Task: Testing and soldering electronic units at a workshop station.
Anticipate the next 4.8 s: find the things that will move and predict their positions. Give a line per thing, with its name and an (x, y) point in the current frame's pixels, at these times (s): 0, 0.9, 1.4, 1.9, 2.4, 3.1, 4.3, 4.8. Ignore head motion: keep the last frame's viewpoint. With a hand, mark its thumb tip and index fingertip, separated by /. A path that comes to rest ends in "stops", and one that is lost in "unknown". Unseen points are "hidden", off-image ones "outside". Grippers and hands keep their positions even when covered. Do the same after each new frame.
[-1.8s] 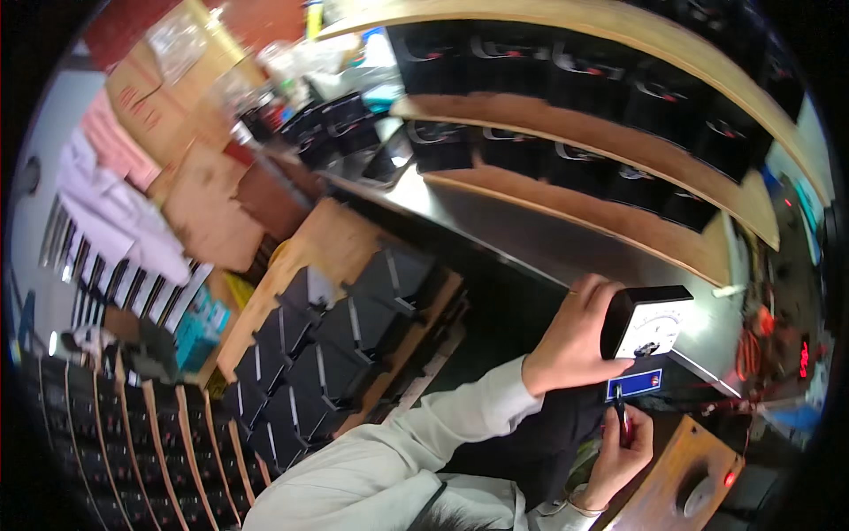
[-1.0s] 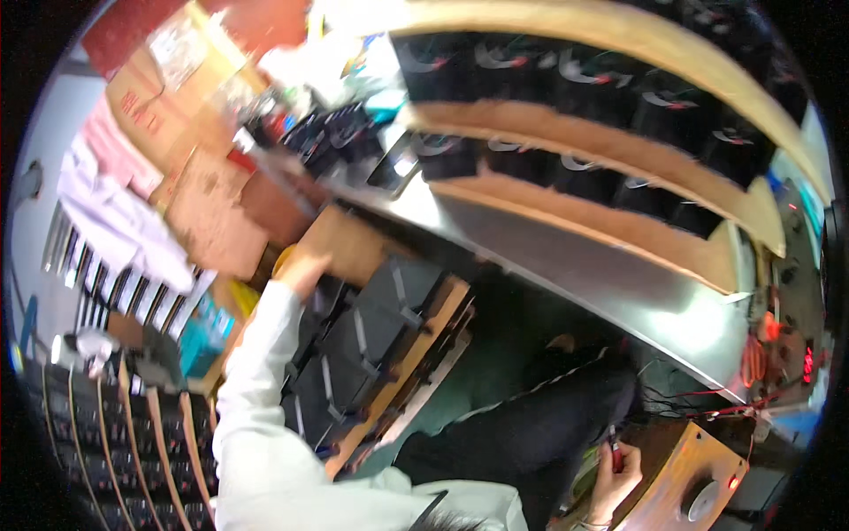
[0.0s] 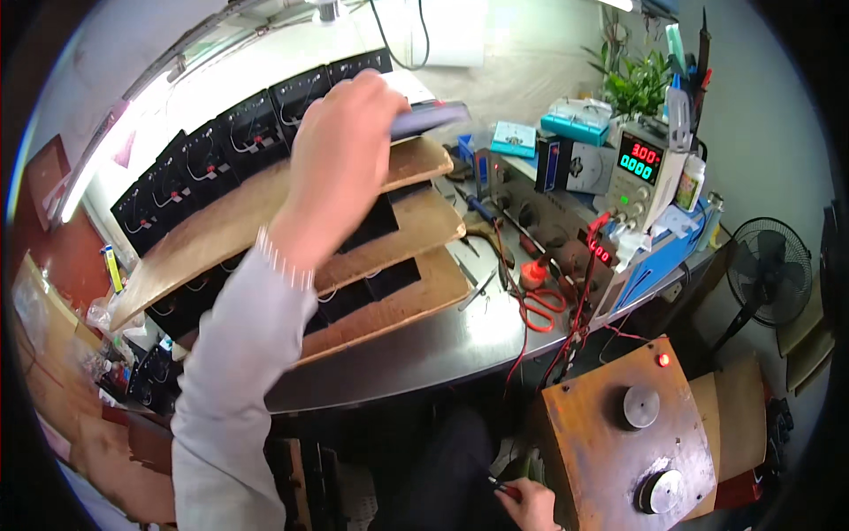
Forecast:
black analog voltmeter with white dial: (414, 113) (406, 363) (411, 365) (411, 365) (413, 364) (469, 423) (685, 471) (687, 471)
red alligator clip test lead: (511, 493) (466, 455) (437, 432) (451, 430) (466, 407) hidden hidden hidden
black alligator clip test lead: (497, 485) (448, 442) (423, 418) (418, 423) (418, 421) hidden hidden hidden
left hand: (385, 125)/(398, 111) (399, 375)/(349, 315) (407, 390)/(380, 322) (412, 396)/(375, 318) (411, 395)/(382, 319) (439, 452)/(427, 394) (478, 481)/(486, 472) (479, 488)/(488, 476)
right hand: (500, 492)/(509, 486) (446, 451)/(460, 446) (424, 430)/(438, 428) (438, 438)/(456, 422) (460, 415)/(475, 410) (439, 466)/(505, 407) (652, 477)/(701, 489) (654, 478)/(702, 487)

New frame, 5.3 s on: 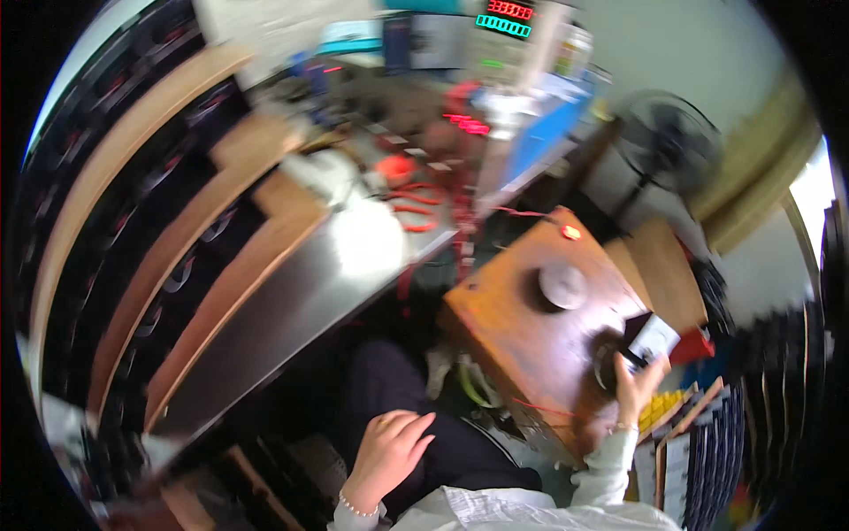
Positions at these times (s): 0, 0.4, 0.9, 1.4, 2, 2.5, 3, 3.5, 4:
black analog voltmeter with white dial: (649, 340) (343, 365) (265, 345) (264, 342) (292, 364) outside outside stops
red alligator clip test lead: hidden hidden (368, 365) (367, 368) (419, 388) (441, 380) (463, 374) (462, 386) (485, 368)
black alligator clip test lead: hidden hidden (330, 399) (330, 402) (393, 387) (427, 376) (442, 370) (441, 379) (466, 359)
left hand: (431, 439)/(431, 418) (364, 401)/(296, 358) (306, 364)/(245, 311) (302, 367)/(234, 311) (330, 375)/(253, 344) (185, 528)/outside (202, 519)/(185, 502) unknown
right hand: (617, 357)/(663, 349) (367, 407)/(399, 312) (375, 384)/(383, 343) (371, 383)/(376, 365) (398, 398)/(403, 386) (422, 386)/(428, 370) (443, 375)/(446, 365) (445, 384)/(448, 374) (466, 363)/(473, 353)

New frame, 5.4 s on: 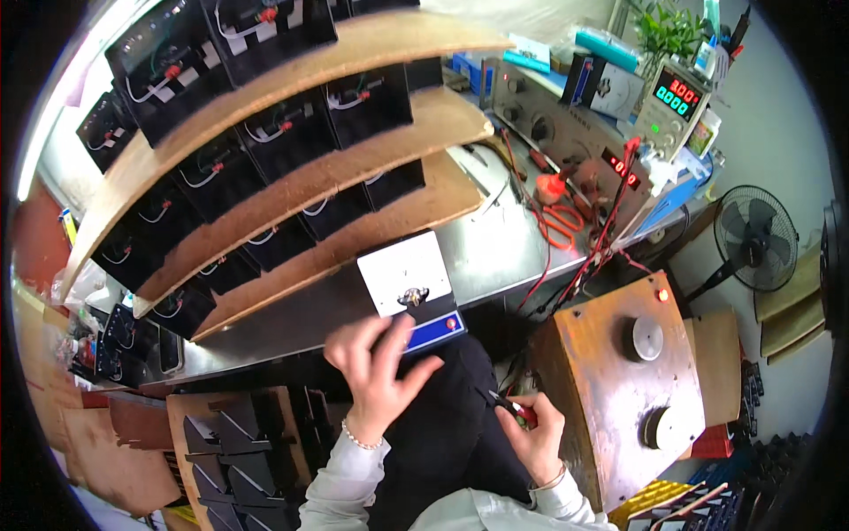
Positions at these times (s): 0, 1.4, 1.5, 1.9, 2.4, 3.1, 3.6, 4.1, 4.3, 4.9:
black analog voltmeter with white dial: (410, 289) (415, 288) (414, 286) (409, 298) (647, 401) (680, 422) (678, 424) (676, 419) (688, 427) (414, 302)
red alligator clip test lead: (524, 414) (471, 333) (472, 333) (467, 346) hidden hidden hidden hidden hidden hidden
black alligator clip test lead: (501, 401) (423, 353) (423, 351) (419, 363) hidden hidden hidden hidden hidden hidden
left hand: (430, 356)/(404, 322) (410, 317)/(364, 234) (410, 316)/(365, 233) (408, 327)/(364, 244) (496, 416)/(498, 405) (508, 413)/(519, 406) (505, 435)/(506, 431) (490, 445)/(498, 432) (476, 451)/(495, 425) (422, 339)/(355, 268)
right hand: (498, 412)/(512, 404) (470, 343)/(480, 333) (469, 342)/(478, 331) (446, 349)/(470, 319) (612, 419)/(668, 408) (655, 423)/(693, 440) (654, 426)/(692, 441) (652, 424)/(689, 435) (658, 430)/(696, 439) (429, 358)/(473, 279)

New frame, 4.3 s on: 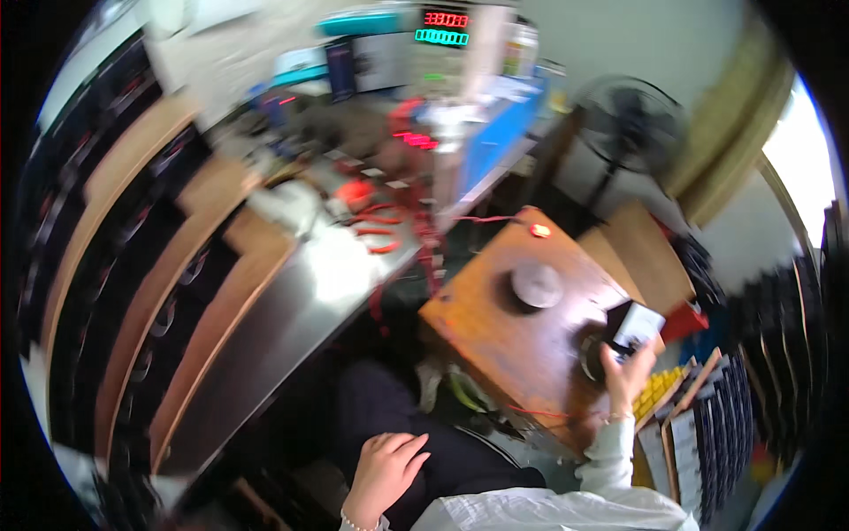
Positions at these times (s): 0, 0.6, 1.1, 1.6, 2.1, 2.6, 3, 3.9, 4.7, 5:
black analog voltmeter with white dial: (634, 329) (279, 369) (280, 366) (282, 367) (290, 365) outside outside hidden outside outside
black analog voltmeter with white dial: hidden hidden hidden hidden hidden hidden hidden hidden (186, 418) (291, 356)
red alligator clip test lead: hidden hidden (341, 392) (344, 397) (403, 380) (423, 415) (428, 406) (403, 429) (418, 424) (371, 429)
black alligator clip test lead: hidden hidden (307, 424) (307, 427) (339, 408) (403, 417) (405, 408) (382, 430) (397, 424) (346, 421)
left hand: (422, 464)/(424, 434) (301, 400)/(212, 370) (284, 396)/(201, 339) (283, 396)/(200, 338) (303, 394)/(239, 370) outside outside unknown
right hand: (603, 349)/(649, 337) (316, 413)/(304, 331) (346, 409)/(347, 388) (350, 411)/(350, 395) (389, 394)/(391, 381) (409, 425)/(410, 416) (417, 412)/(416, 404) (394, 434)/(394, 423) (400, 434)/(406, 422) (353, 432)/(356, 422)

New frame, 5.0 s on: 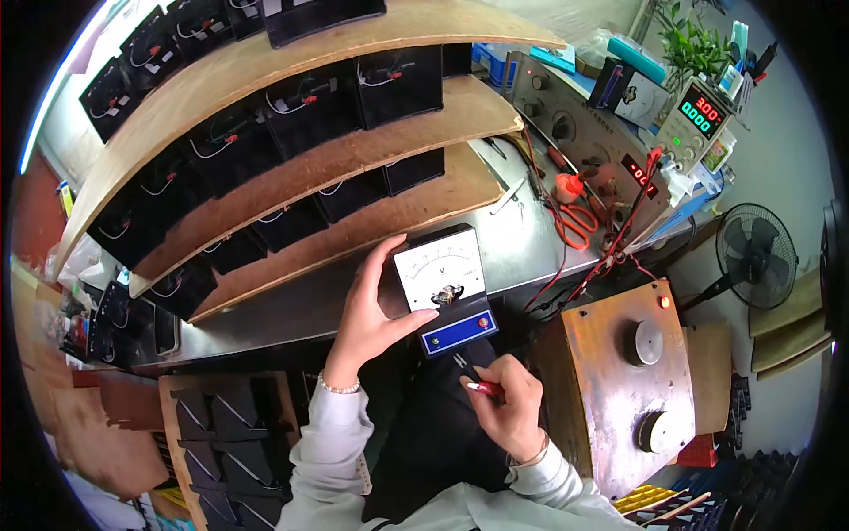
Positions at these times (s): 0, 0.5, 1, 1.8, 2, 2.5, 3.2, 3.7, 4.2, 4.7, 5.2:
black analog voltmeter with white dial: (444, 285) (440, 286) (439, 286) (442, 291) (509, 349) (676, 423) (677, 422) (521, 331) (427, 286) stops
red alligator clip test lead: (486, 388) (470, 377) (494, 358) hidden hidden hidden hidden hidden (478, 336) (480, 338) (484, 348)
black alligator clip test lead: (467, 369) (454, 359) (446, 352) hidden hidden hidden hidden hidden (438, 350) (440, 353) (438, 360)
left hand: (433, 314)/(398, 239) (430, 315)/(395, 235) (433, 315)/(393, 231) (438, 326)/(404, 246) (497, 390)/(497, 329) (519, 420)/(538, 395) (500, 436)/(519, 407) (472, 376)/(438, 321) (423, 318)/(367, 226) stops
right hand: (464, 382)/(478, 374) (455, 373)/(466, 366) (479, 365)/(497, 358) (442, 360)/(503, 291) (474, 392)/(552, 332) (646, 424)/(684, 441) (647, 425)/(686, 438) (500, 376)/(570, 316) (470, 349)/(498, 312) (474, 353)/(488, 340) (474, 355)/(489, 344)

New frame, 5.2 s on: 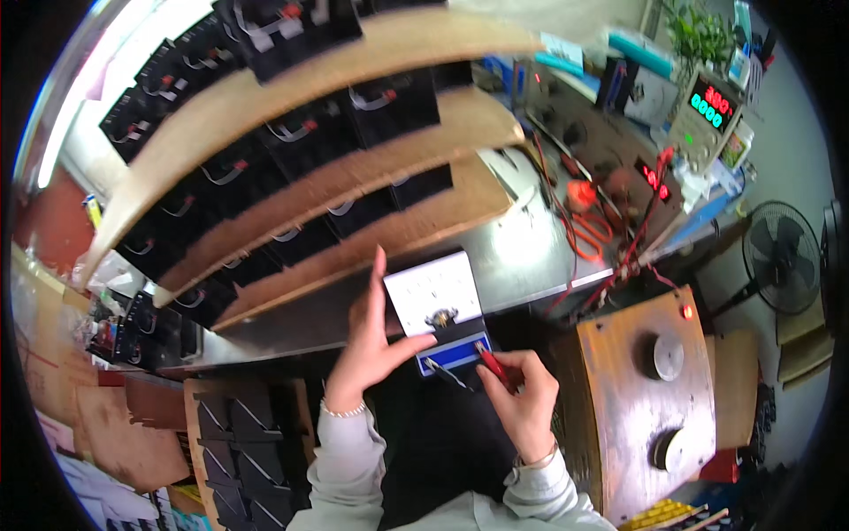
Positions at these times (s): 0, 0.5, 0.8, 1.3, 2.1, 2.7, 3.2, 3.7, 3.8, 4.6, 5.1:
black analog voltmeter with white dial: (436, 305) (419, 351) (174, 481) outside hidden hidden hidden hidden hidden hidden hidden
black analog voltmeter with white dial: (288, 27) (288, 27) hidden hidden outside (355, 65) (446, 300) (446, 302) (443, 302) (436, 300) (462, 349)
red alligator clip test lead: (491, 362) (506, 404) (503, 397) (513, 409) (530, 428) (514, 414) (491, 397) (462, 382) (458, 380) (485, 349) hidden
black alligator clip test lead: (444, 373) (481, 399) (481, 392) (494, 403) (515, 421) (497, 404) (469, 380) (447, 368) (441, 366) (438, 367) hidden
left hand: (432, 336)/(381, 251) (428, 374)/(357, 325) (190, 493)/(141, 478) outside outside (361, 115)/(222, 7) (436, 328)/(392, 247) (435, 326)/(383, 246) (433, 326)/(381, 246) (430, 328)/(381, 244) (484, 397)/(420, 316)
right hand: (481, 369)/(496, 359) (489, 405)/(496, 393) (483, 400)/(491, 394) (506, 389)/(520, 379) (515, 424)/(524, 419) (497, 414)/(507, 406) (465, 392)/(480, 384) (446, 379)/(459, 376) (442, 377)/(458, 372) (480, 357)/(497, 350) (481, 403)/(485, 343)

